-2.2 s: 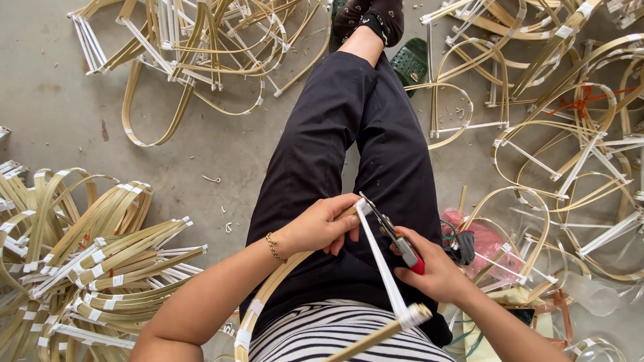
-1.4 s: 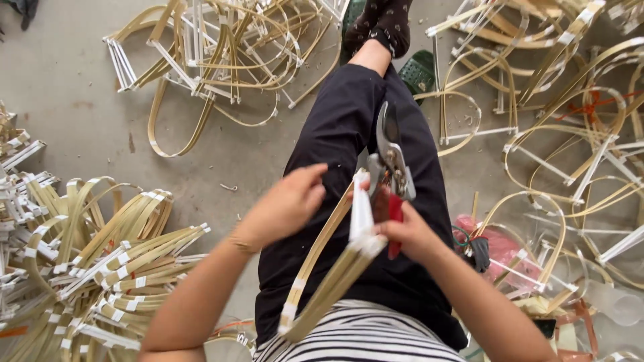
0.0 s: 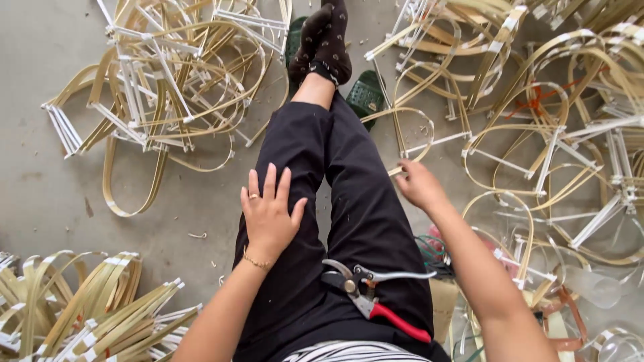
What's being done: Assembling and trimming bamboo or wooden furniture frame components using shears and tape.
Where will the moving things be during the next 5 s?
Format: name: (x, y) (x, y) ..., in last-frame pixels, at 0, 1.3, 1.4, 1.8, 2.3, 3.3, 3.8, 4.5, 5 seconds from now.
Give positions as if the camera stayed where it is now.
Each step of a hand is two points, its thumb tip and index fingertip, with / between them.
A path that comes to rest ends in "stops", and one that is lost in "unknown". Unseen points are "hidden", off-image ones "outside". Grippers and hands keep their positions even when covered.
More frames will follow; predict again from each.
red-handled pruning shears: (364, 292) (364, 292) (364, 292) (369, 283) (426, 261) (371, 285) (387, 284) (385, 278) (382, 231)
U-shaped bamboo frame with white crossbar: (401, 141) (383, 223) (378, 222) (299, 259) (288, 355) (321, 351) (306, 355) (314, 353) (299, 329)
left hand: (301, 199)/(280, 168) (305, 175)/(306, 169) (296, 176)/(294, 163) (266, 179)/(279, 175) (318, 251)/(331, 245) (331, 265)/(345, 254) (329, 263)/(341, 251) (337, 262)/(347, 255) (318, 240)/(329, 234)
right hand: (396, 181)/(398, 169) (427, 272)/(421, 235) (417, 271)/(413, 235) (382, 310)/(378, 252) (437, 294)/(412, 274) (390, 313)/(387, 299) (400, 325)/(379, 260) (395, 314)/(379, 259) (386, 269)/(380, 249)

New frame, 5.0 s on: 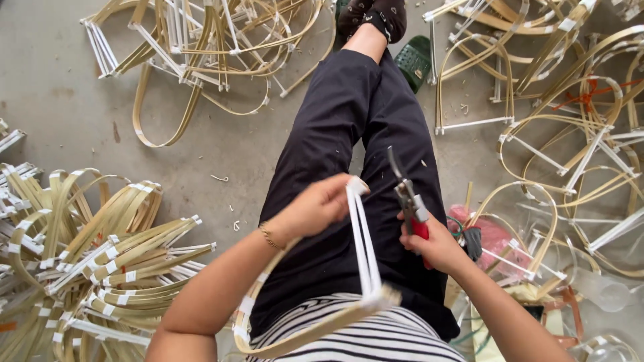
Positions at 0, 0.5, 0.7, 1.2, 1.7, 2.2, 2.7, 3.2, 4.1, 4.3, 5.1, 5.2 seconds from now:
red-handled pruning shears: (411, 206) (409, 179) (423, 190) (380, 265) (389, 259) stops
U-shaped bamboo frame with white crossbar: (317, 277) (327, 275) (315, 283) (343, 185) (312, 70) hidden hidden hidden hidden hidden hidden hidden
U-shaped bamboo frame with white crossbar: (475, 83) (475, 83) (475, 83) (475, 83) (475, 83) (488, 90) (461, 142) (426, 152) (425, 192) (454, 219) (395, 206) (392, 206)
left hand: (351, 197)/(362, 193) (349, 209)/(363, 175) (366, 209)/(378, 198) (319, 106)/(331, 103) (263, 92)/(261, 78) (330, 147)/(315, 117) (403, 146)/(419, 104) (360, 131)/(376, 115) (353, 199)/(348, 141) (406, 266)/(416, 216) (318, 169)/(334, 152) (313, 162)/(331, 147)
right hand: (406, 244)/(404, 224) (390, 227)/(383, 187) (408, 239)/(401, 196) (401, 282)/(394, 235) (445, 191)/(451, 159) (426, 145)/(433, 136) (473, 176)/(468, 166) (540, 228)/(536, 160) (455, 196)/(451, 164) (465, 206)/(448, 164) (425, 230)/(423, 198) (424, 237)/(423, 203)

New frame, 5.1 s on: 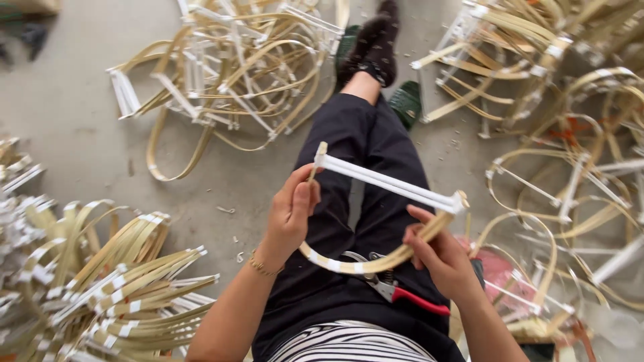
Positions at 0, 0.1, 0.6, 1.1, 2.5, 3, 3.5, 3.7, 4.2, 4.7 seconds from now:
U-shaped bamboo frame with white crossbar: (531, 186) (531, 186) (531, 186) (519, 177) (410, 171) (381, 181) (424, 166) (459, 187) (378, 198) (364, 226)
left hand: (308, 184)/(322, 169) (303, 178)/(320, 165) (261, 122)/(250, 103) (313, 168)/(304, 145) (340, 163)/(340, 153) (331, 175)/(341, 165) (333, 197)/(333, 171) (351, 233)/(351, 200) (317, 183)/(305, 156) (299, 166)/(300, 150)
right hand: (414, 242)/(410, 212) (412, 248)/(410, 216) (458, 198)/(459, 182) (468, 181)/(471, 179) (425, 229)/(446, 228) (390, 271)/(390, 241) (440, 215)/(445, 190) (448, 206)/(447, 182) (418, 230)/(414, 206) (397, 274)/(398, 241)

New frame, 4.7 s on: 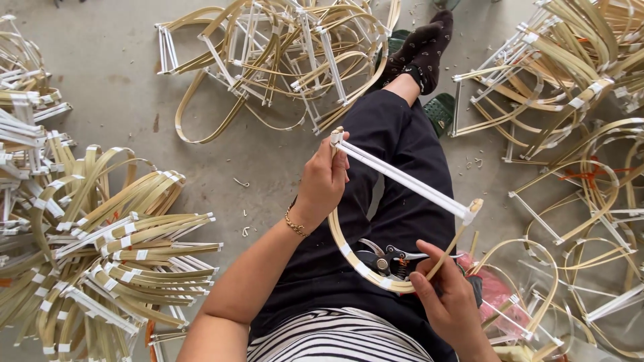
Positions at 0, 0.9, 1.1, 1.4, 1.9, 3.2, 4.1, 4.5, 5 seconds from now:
red-handled pruning shears: (394, 265) (414, 282) (457, 266) (430, 274) (424, 274) (438, 202) (427, 267) (405, 267) (402, 268)
U-shaped bamboo frame with white crossbar: (397, 221) (314, 272) (321, 307) (330, 313) (338, 310) (372, 266) (298, 212) hidden hidden
left hand: (344, 150)/(347, 134) (356, 188)/(364, 197) (373, 223)/(383, 229) (384, 235)/(392, 236) (387, 231)/(401, 228) (362, 208)/(374, 196) (313, 135)/(323, 138) (317, 126)/(306, 94) (363, 169)/(362, 139)
right hand: (415, 276)/(421, 244) (435, 306)/(438, 271) (449, 304)/(441, 294) (422, 313)/(421, 295) (422, 323)/(425, 264) (413, 243)/(408, 223) (423, 285)/(432, 262) (409, 292)/(413, 248) (475, 238)/(479, 236)

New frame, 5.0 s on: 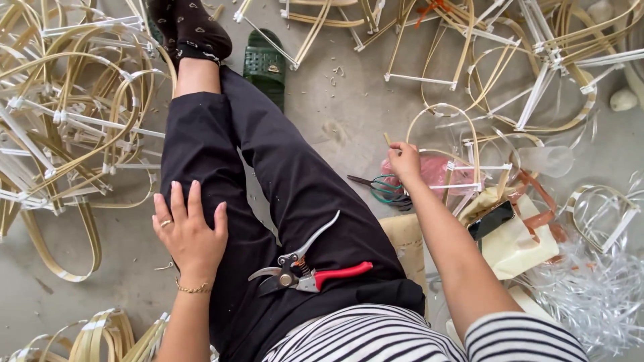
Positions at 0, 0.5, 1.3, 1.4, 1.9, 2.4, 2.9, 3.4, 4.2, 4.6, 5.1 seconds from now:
U-shaped bamboo frame with white crossbar: (433, 40) (433, 40) (280, 201) (294, 194) (316, 112) (298, 142) (307, 143) (309, 145) (268, 263) (270, 271) (276, 265)
left hand: (223, 205)/(195, 183) (223, 203)/(200, 184) (139, 203)/(191, 186) (189, 221)/(212, 205) (222, 207)/(212, 191) (218, 212)/(217, 193) (207, 207)/(214, 196) (213, 209)/(222, 200) (254, 294)/(256, 289) (257, 311)/(263, 303) (276, 307)/(265, 300)
right hand: (388, 149)/(391, 144) (363, 101)/(374, 87) (363, 219)/(352, 220) (373, 214)/(361, 215) (334, 223)/(318, 186) (313, 252)/(297, 226) (312, 258)/(296, 218) (315, 254)/(301, 215) (314, 258)/(315, 265) (299, 285)/(316, 295) (297, 273)/(315, 280)

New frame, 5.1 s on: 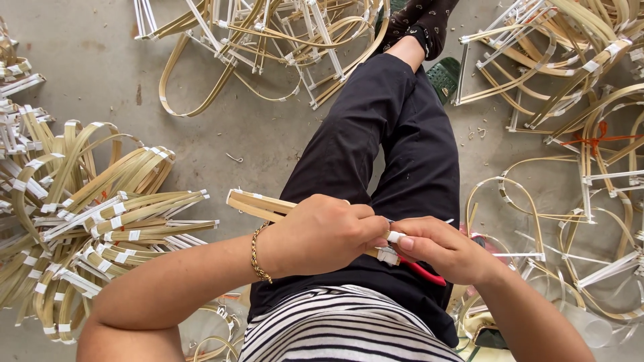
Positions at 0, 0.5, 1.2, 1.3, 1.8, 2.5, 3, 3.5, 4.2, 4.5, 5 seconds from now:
red-handled pruning shears: (408, 259) (408, 259) (450, 244) (443, 245) (431, 252) (430, 213) (433, 179) (448, 230) (415, 254) (429, 249) (426, 253)
U-shaped bamboo frame with white crossbar: (314, 223) (316, 208) (304, 266) (311, 270) (342, 297) (322, 277) (329, 277) (326, 291) (318, 292) (326, 294) (328, 299)
left hand: (381, 249)/(372, 236) (381, 227)/(370, 208) (370, 192)/(386, 179) (374, 199)/(390, 188) (388, 216)/(397, 208) (367, 198)/(377, 191) (353, 227)/(362, 214) (381, 211)/(384, 218) (381, 215)/(382, 226) (377, 212)/(394, 205) (379, 219)/(393, 220)
right hand: (400, 239)/(400, 257) (407, 232)/(397, 223) (438, 287)/(425, 254) (429, 292)/(421, 248) (417, 295)/(420, 227) (406, 243)/(411, 223) (395, 229)/(397, 180) (430, 264)/(435, 225) (413, 281)/(410, 247) (419, 293)/(418, 230) (418, 299)/(413, 232)

